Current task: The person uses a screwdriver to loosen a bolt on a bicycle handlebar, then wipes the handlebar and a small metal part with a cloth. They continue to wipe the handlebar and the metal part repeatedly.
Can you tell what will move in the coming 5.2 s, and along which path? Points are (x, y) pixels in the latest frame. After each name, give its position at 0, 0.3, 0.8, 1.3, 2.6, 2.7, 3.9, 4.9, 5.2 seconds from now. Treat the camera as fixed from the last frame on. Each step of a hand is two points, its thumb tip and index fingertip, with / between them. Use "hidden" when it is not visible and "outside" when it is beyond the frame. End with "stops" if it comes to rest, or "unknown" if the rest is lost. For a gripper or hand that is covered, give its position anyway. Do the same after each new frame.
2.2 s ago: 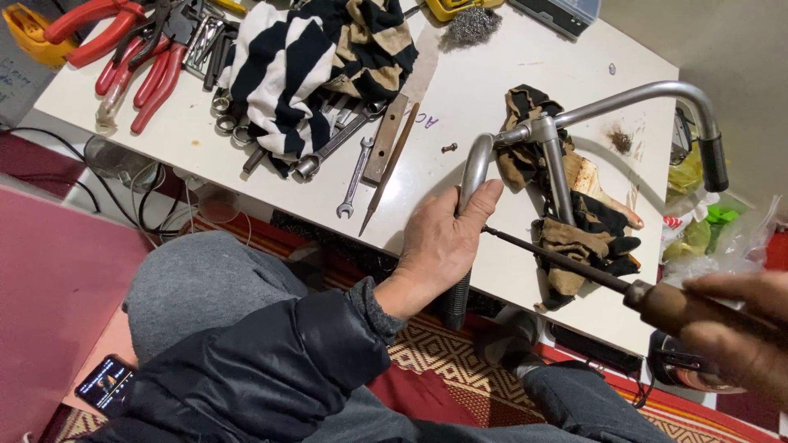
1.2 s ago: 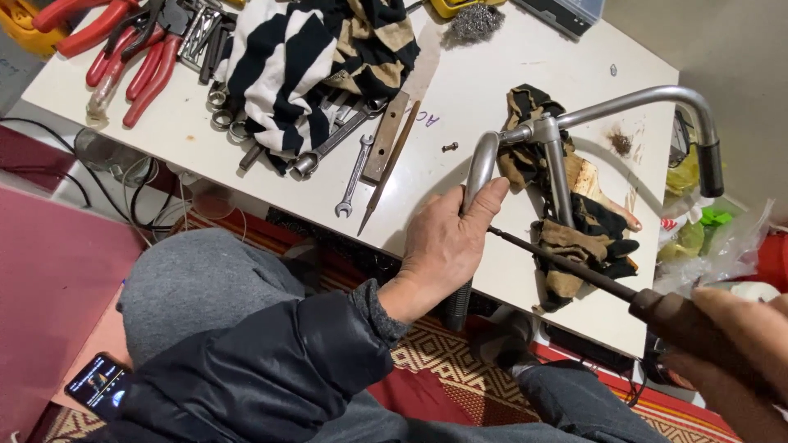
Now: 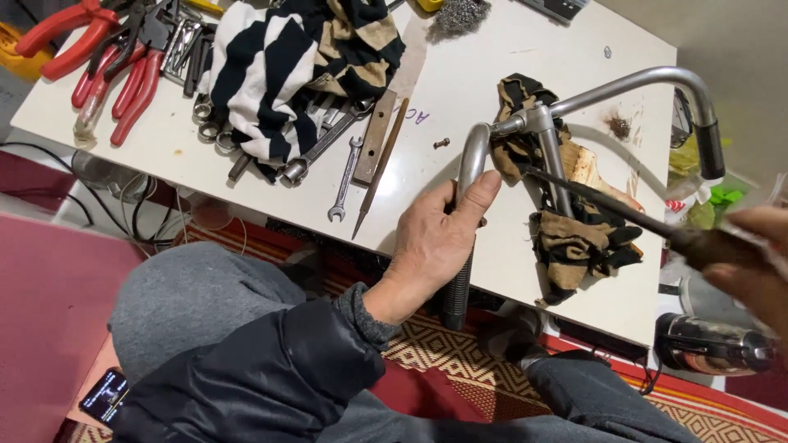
wooden-handled screwdriver: (680, 237) (570, 241) (534, 229) (559, 222) stops
chrome bicycle handlebar: (538, 118) (544, 116) (559, 119) stops
black and tan striped cloth: (584, 240) (584, 240) (584, 240) (584, 240) (584, 240) (585, 234) (508, 226) (624, 224) (540, 219)
left hand: (490, 179)/(477, 221) (496, 182)/(474, 219) (509, 177)/(490, 220) (503, 180)/(484, 221) (466, 164)/(474, 198) (473, 169)/(474, 201) (516, 185)/(489, 201) (470, 171)/(462, 157) (447, 152)/(443, 131)
right hand: (697, 266)/(708, 209) (567, 265)/(578, 236) (513, 245)/(540, 224) (467, 253)/(439, 250) (597, 241)/(616, 229) (609, 244)/(648, 232) (538, 221)/(537, 211) (647, 239)/(660, 222) (620, 234)/(649, 208)

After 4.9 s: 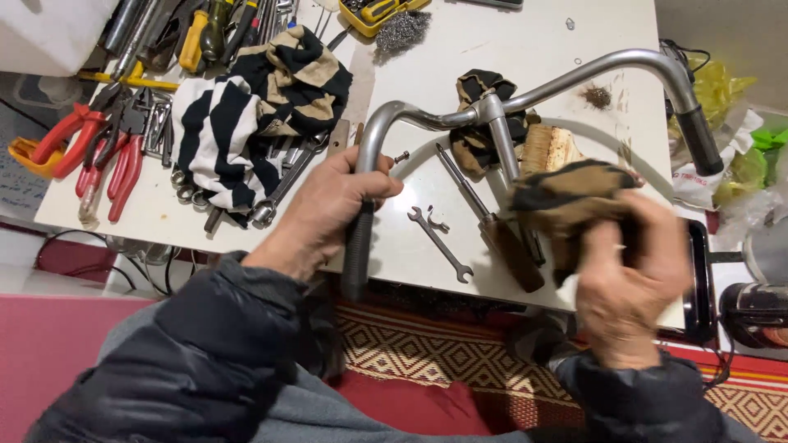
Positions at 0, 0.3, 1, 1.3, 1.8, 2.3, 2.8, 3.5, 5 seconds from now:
black and tan striped cloth: (573, 207) (486, 218) (486, 218) (486, 218) (486, 218) (486, 218) (478, 215) (524, 229) (574, 218)
metal brake lever: (575, 185) (575, 185) (575, 185) (575, 185) (573, 185) (607, 177) (616, 181) (638, 167) hidden
left hand: (396, 186)/(387, 174) (374, 172)/(367, 153) (358, 173)/(352, 160) (356, 178)/(346, 161) (355, 178)/(331, 134) (417, 229)/(416, 207) (451, 223)/(432, 186) (533, 282)/(548, 242) (500, 220)/(492, 225)
right hand: (600, 218)/(608, 197) (572, 218)/(593, 185) (679, 195)/(699, 173) (588, 214)/(598, 180) (592, 194)/(596, 178) (628, 186)/(636, 173) (639, 192)/(651, 181) (655, 186)/(661, 169) (634, 193)/(614, 180)

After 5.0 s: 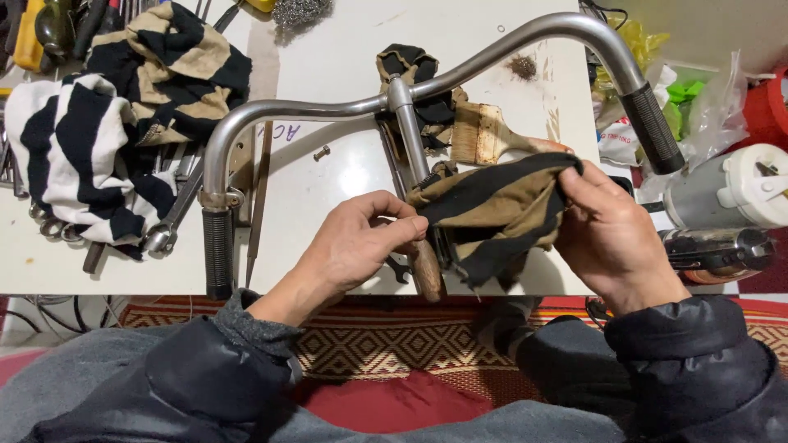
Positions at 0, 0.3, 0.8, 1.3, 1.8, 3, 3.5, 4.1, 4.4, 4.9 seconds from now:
black and tan striped cloth: (499, 215) (503, 214) (487, 215) (474, 227) (455, 224) (447, 235) (442, 243) (428, 246) (430, 252) (429, 242)
small curved metal clamp: hidden hidden (446, 255) (438, 223) (446, 233) (434, 241) (423, 231) (410, 239) (411, 230) (411, 216)
left hand: (424, 223)/(417, 228) (432, 250)/(435, 232) (455, 268)/(466, 247) (449, 244)/(452, 210) (456, 253)/(455, 199) (432, 246)/(434, 209) (416, 246)/(420, 210) (407, 218)/(426, 205) (422, 216)/(428, 216) (402, 197)/(413, 194)
right hand: (559, 177)/(539, 163) (563, 166)/(548, 157) (544, 178)/(530, 164) (501, 214)/(494, 202) (461, 221)/(459, 190) (451, 216)/(447, 209) (455, 210)/(447, 209) (431, 233)/(429, 226) (430, 245)/(433, 223) (456, 216)/(448, 201)

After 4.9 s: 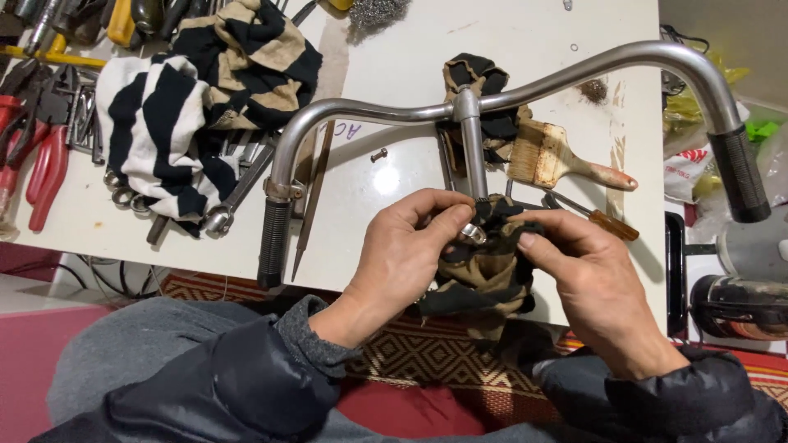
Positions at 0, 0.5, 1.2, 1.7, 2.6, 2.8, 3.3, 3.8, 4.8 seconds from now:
black and tan striped cloth: (486, 261) (488, 270) (481, 268) (505, 260) (500, 260) (492, 259) (497, 243) (489, 258) (473, 257)
small curved metal clamp: (473, 233) (502, 240) (491, 236) (494, 233) (499, 228) (480, 232) (483, 238) (477, 239) (460, 222)
left hand: (466, 212)/(476, 210) (492, 234)/(497, 225) (482, 226)/(481, 224) (506, 258)/(503, 250) (487, 244)/(490, 235) (470, 220)/(481, 215) (473, 220)/(483, 239) (467, 221)/(478, 224) (449, 212)/(460, 211)
right hand: (517, 237)/(509, 221) (506, 255)/(512, 232) (523, 248)/(528, 226) (522, 245)/(529, 235) (530, 236)/(538, 220) (533, 235)/(539, 218) (520, 239)/(525, 218) (535, 229)/(522, 229) (521, 229)/(511, 211)

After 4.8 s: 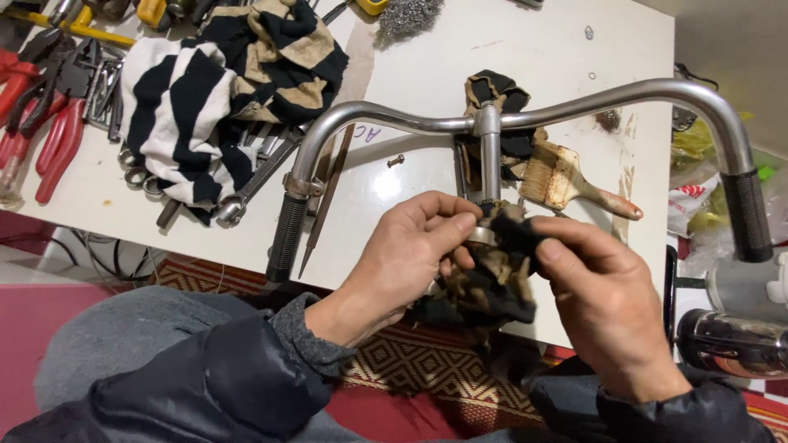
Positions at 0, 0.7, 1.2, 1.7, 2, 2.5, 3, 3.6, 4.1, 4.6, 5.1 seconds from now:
small curved metal clamp: (481, 235) (491, 238) (495, 239) (491, 239) (502, 248) (503, 239) (504, 230) (502, 230) stops
left hand: (472, 223)/(482, 224) (478, 227)/(482, 226) (485, 226)/(491, 224) (484, 224)/(488, 223) (495, 237)/(501, 233) (482, 224)/(491, 216) (490, 231)/(497, 221) (486, 231)/(493, 223) (486, 230)/(492, 215) (509, 250)/(506, 228) (484, 216)/(495, 192)
right hand: (541, 247)/(531, 229) (535, 219)/(537, 213) (517, 231)/(523, 224) (512, 250)/(512, 237) (532, 232)/(543, 209) (498, 256)/(517, 220) (556, 215)/(551, 209) (516, 229)/(516, 212) (544, 214)/(547, 198) (526, 229)/(530, 207) (511, 245)/(515, 220)

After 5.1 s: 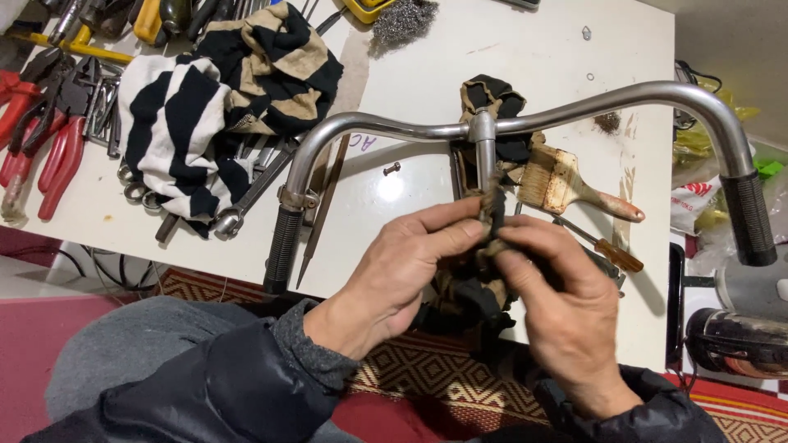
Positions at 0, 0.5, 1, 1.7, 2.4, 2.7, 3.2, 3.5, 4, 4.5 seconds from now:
black and tan striped cloth: (474, 277) (478, 283) (491, 267) (472, 275) (498, 277) (496, 278) (498, 273) (497, 269) (513, 258) (474, 273)
small curved metal clamp: (491, 241) (489, 241) (485, 237) (468, 230) (451, 222) (476, 240) (433, 211) (430, 208) (465, 212) hidden
left hand: (478, 228)/(490, 203) (485, 229)/(489, 226) (468, 224)/(470, 230) (457, 229)/(468, 224) (445, 202)/(453, 192) (470, 218)/(478, 209) (428, 184)/(433, 176) (425, 181)/(431, 172) (457, 195)/(458, 187) (487, 240)/(483, 235)
right hand: (506, 256)/(510, 232) (493, 267)/(513, 235) (533, 240)/(546, 213) (536, 254)/(507, 222) (523, 243)/(543, 270) (528, 240)/(539, 271) (557, 258)/(555, 247) (577, 257)/(571, 255) (595, 242)/(585, 216) (512, 265)/(510, 242)

